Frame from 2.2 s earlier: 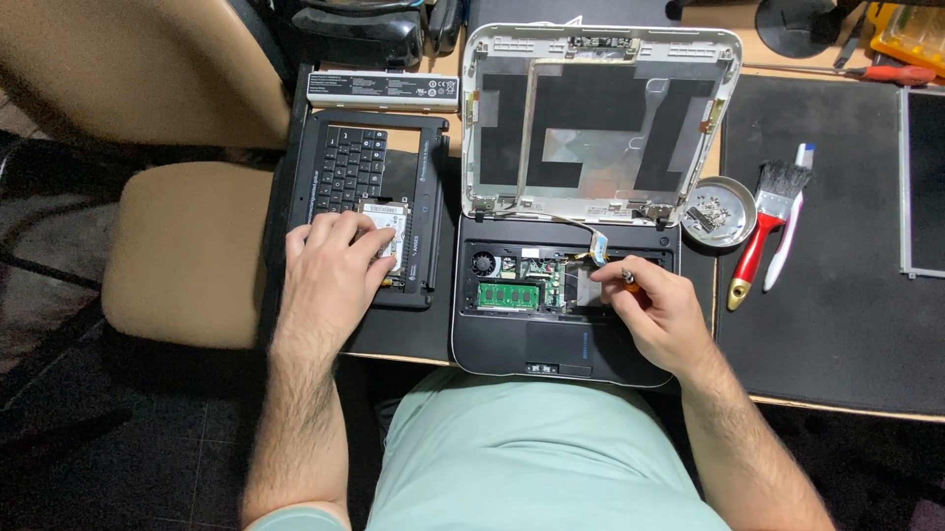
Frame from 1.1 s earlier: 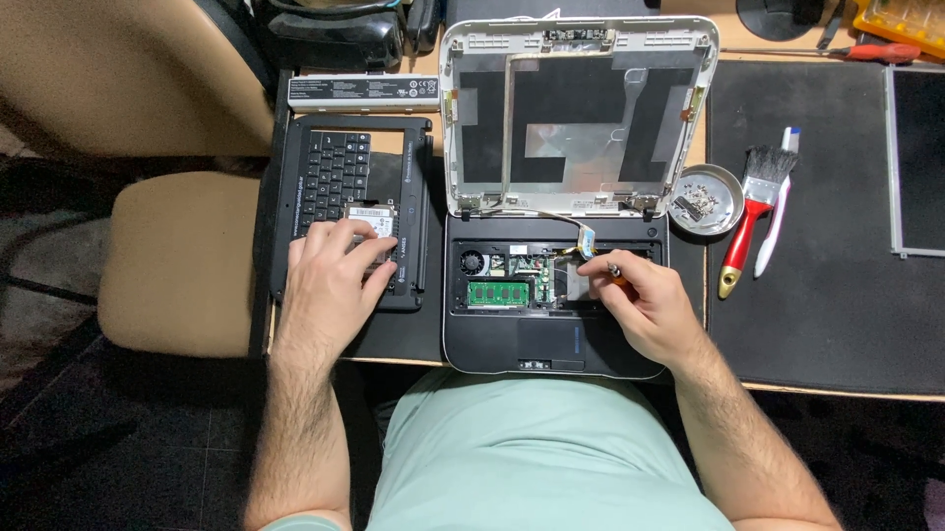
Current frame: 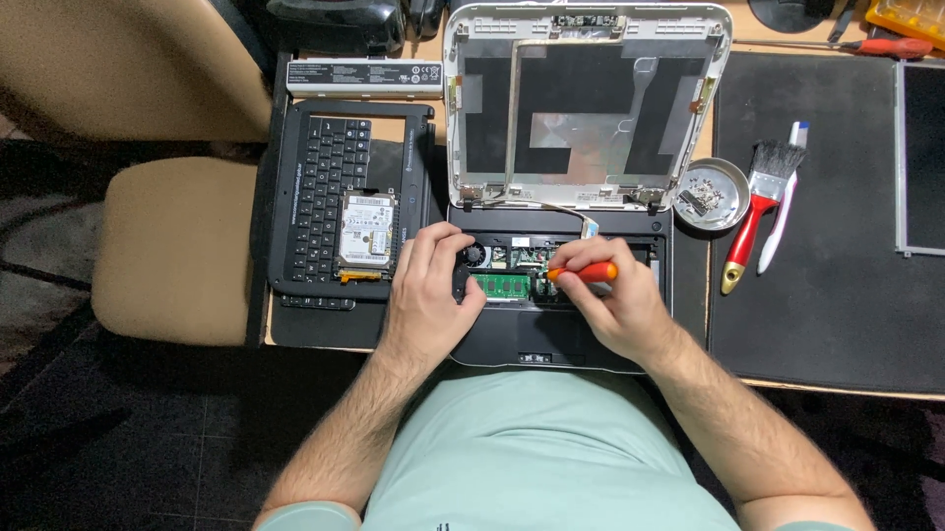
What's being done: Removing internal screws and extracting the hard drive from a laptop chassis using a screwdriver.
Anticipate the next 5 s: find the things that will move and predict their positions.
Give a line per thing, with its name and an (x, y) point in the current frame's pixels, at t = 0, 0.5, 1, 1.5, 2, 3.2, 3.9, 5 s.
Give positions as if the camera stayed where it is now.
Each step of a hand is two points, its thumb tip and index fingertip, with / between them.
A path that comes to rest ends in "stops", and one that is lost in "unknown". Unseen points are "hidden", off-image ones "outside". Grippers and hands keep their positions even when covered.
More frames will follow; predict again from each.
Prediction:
orange-red screwdriver: (582, 273) (568, 284) (579, 280) (590, 279) (600, 274) (596, 277) (685, 270) (725, 315)
green RAM module: (499, 286) (499, 286) (505, 288) (510, 278) (365, 233) (359, 228) (352, 236) (352, 236)
left hand: (464, 280)/(471, 241) (463, 280)/(475, 250) (478, 290)/(483, 284) (497, 267)/(495, 274) (347, 244)/(344, 251) (362, 243)/(351, 237) (470, 290)/(452, 295) (453, 317)/(453, 240)
right hand: (561, 276)/(567, 264) (549, 288)/(557, 274) (562, 281)/(572, 267) (573, 278)/(581, 260) (583, 273)/(593, 257) (579, 274)/(588, 261) (699, 253)/(688, 225) (663, 294)/(704, 319)

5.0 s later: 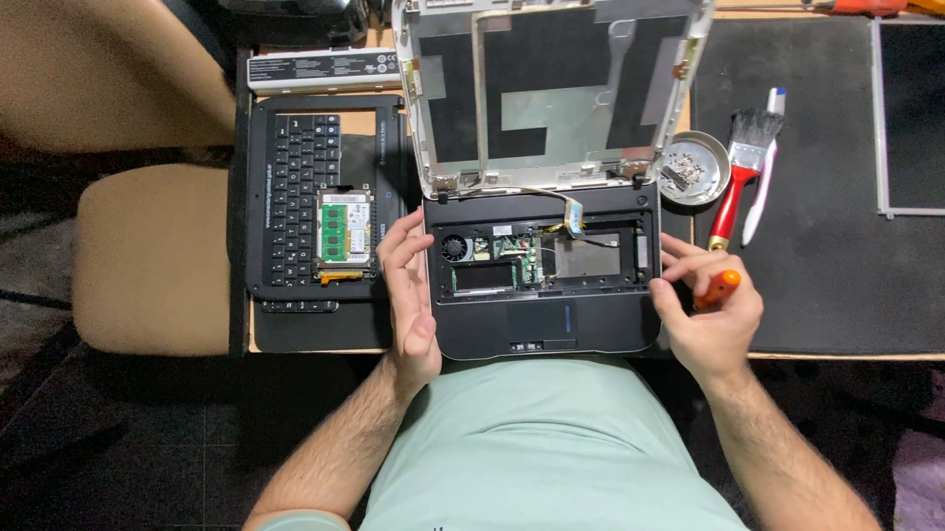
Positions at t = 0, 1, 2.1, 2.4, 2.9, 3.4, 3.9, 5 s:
orange-red screwdriver: (713, 294) (721, 287) (702, 300) (724, 322) (699, 355) (652, 326) (589, 257) (581, 261)
left hand: (437, 319)/(432, 239) (429, 314)/(436, 237) (481, 291)/(450, 238) (500, 345)/(467, 282) (467, 332)/(436, 288) (487, 331)/(462, 297) (542, 335)/(527, 276) (542, 333)/(528, 272)
right hand: (650, 277)/(693, 299) (678, 280)/(710, 286) (648, 291)/(690, 291) (739, 319)/(708, 315) (660, 344)/(687, 348) (610, 327)/(637, 321) (554, 263)/(566, 250) (549, 266)/(562, 254)

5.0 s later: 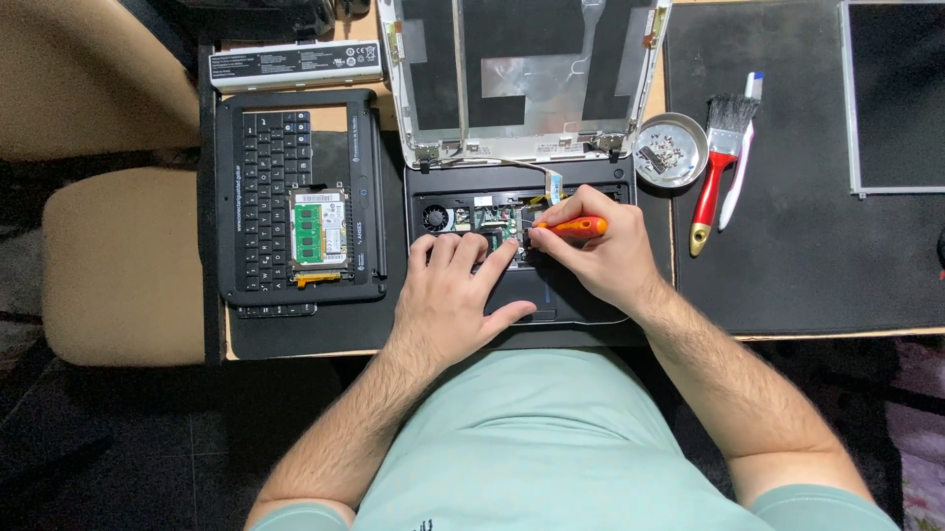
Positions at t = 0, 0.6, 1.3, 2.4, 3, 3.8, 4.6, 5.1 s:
orange-red screwdriver: (567, 227) (567, 230) (570, 231) (566, 233) (569, 230) (576, 237) (709, 266) (700, 313)
left hand: (531, 307)/(513, 244) (530, 306)/(512, 245) (532, 306)/(509, 248) (531, 308)/(509, 252) (532, 311)/(510, 251) (530, 311)/(510, 253) (462, 319)/(452, 288) (459, 321)/(433, 284)
right hand: (534, 235)/(548, 222) (534, 237)/(545, 224) (536, 238)/(547, 227) (533, 246)/(543, 231) (532, 245)/(541, 227) (540, 246)/(546, 235) (686, 266)/(730, 228) (676, 309)/(708, 301)

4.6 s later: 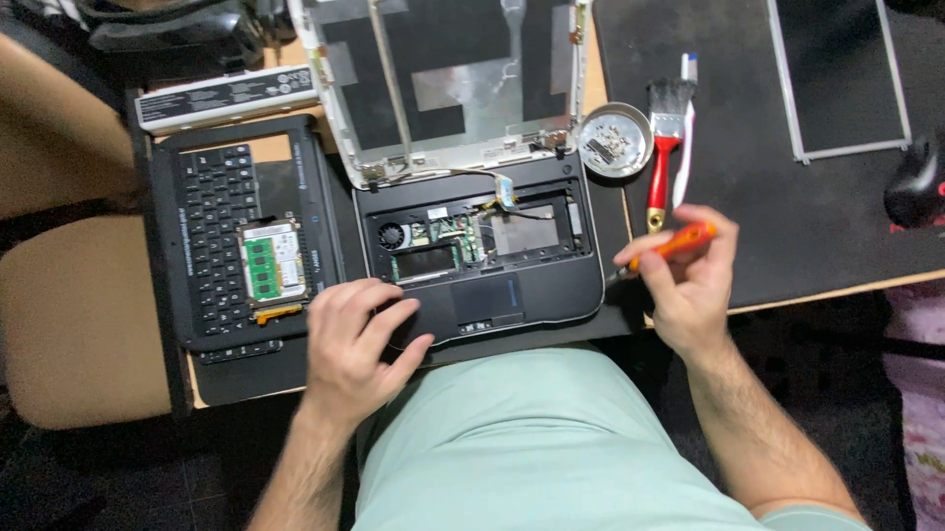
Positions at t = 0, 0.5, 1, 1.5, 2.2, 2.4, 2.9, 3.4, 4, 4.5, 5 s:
orange-red screwdriver: (666, 249) (665, 296) (663, 317) (662, 319) (637, 317) (631, 317) (615, 316) (603, 347) (587, 349) (610, 356) (613, 362)
left hand: (431, 335)/(417, 305) (429, 337)/(398, 303) stops
right hand: (644, 253)/(681, 210) (641, 295)/(671, 283) (627, 312)/(652, 310) (630, 314)/(644, 317) (639, 322)/(615, 304) (632, 332)/(607, 318) (594, 330)/(607, 293) (568, 342)/(571, 328) (558, 343)/(565, 336) (573, 349)/(579, 340) (570, 349)/(576, 347)

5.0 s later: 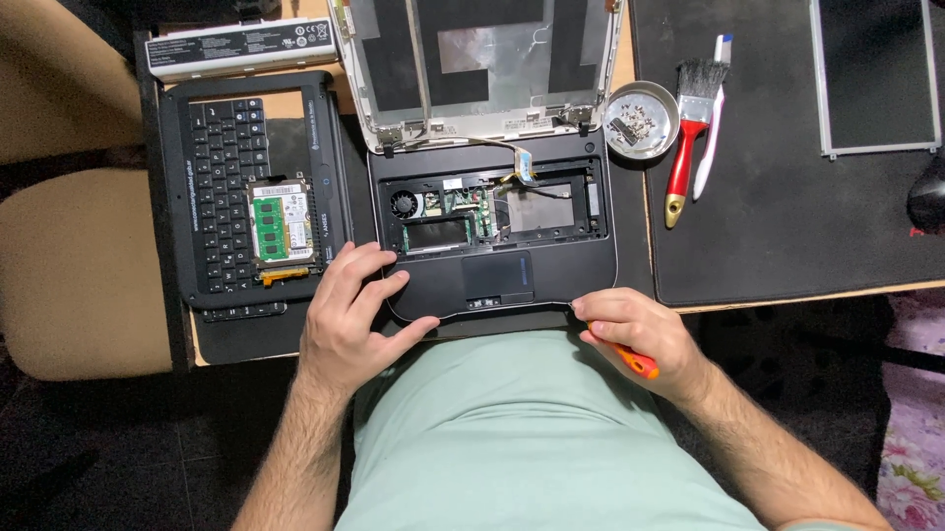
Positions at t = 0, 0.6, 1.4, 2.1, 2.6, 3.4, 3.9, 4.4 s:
orange-red screwdriver: (620, 348) (616, 348) (608, 352) (615, 352) (478, 341) (380, 257) (378, 253) (376, 275)
left hand: (436, 314)/(407, 278) (434, 315)/(407, 281) (434, 317)/(405, 282) (436, 317)/(407, 282) (422, 323)/(391, 270) (404, 324)/(380, 312) stops
right hand: (577, 332)/(584, 331) (575, 330)/(584, 327) (570, 322)/(582, 323) (572, 345)/(590, 344) (457, 346)/(465, 337) (374, 282)/(364, 253) (370, 279)/(364, 252) (379, 295)/(371, 274)

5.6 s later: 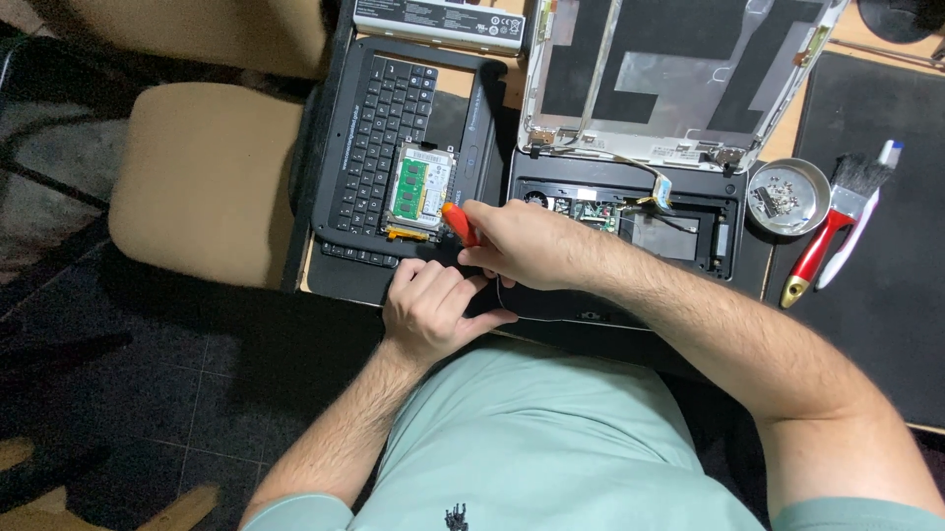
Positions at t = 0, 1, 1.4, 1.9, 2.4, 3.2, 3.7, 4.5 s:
orange-red screwdriver: (465, 230) (642, 215) (652, 279) (637, 304) (637, 305) (524, 189) (505, 197) (478, 207)
left hand: (517, 311)/(480, 286) (522, 318)/(482, 288) (530, 316)/(499, 256) (527, 330)/(492, 258) (527, 340)/(490, 261) stops
right hand: (467, 256)/(469, 244) (620, 250)/(628, 240) (636, 334)/(666, 283) (631, 345)/(669, 309) (633, 344)/(666, 303) (515, 212)/(511, 186) (507, 217)/(498, 193) (484, 232)/(484, 213)

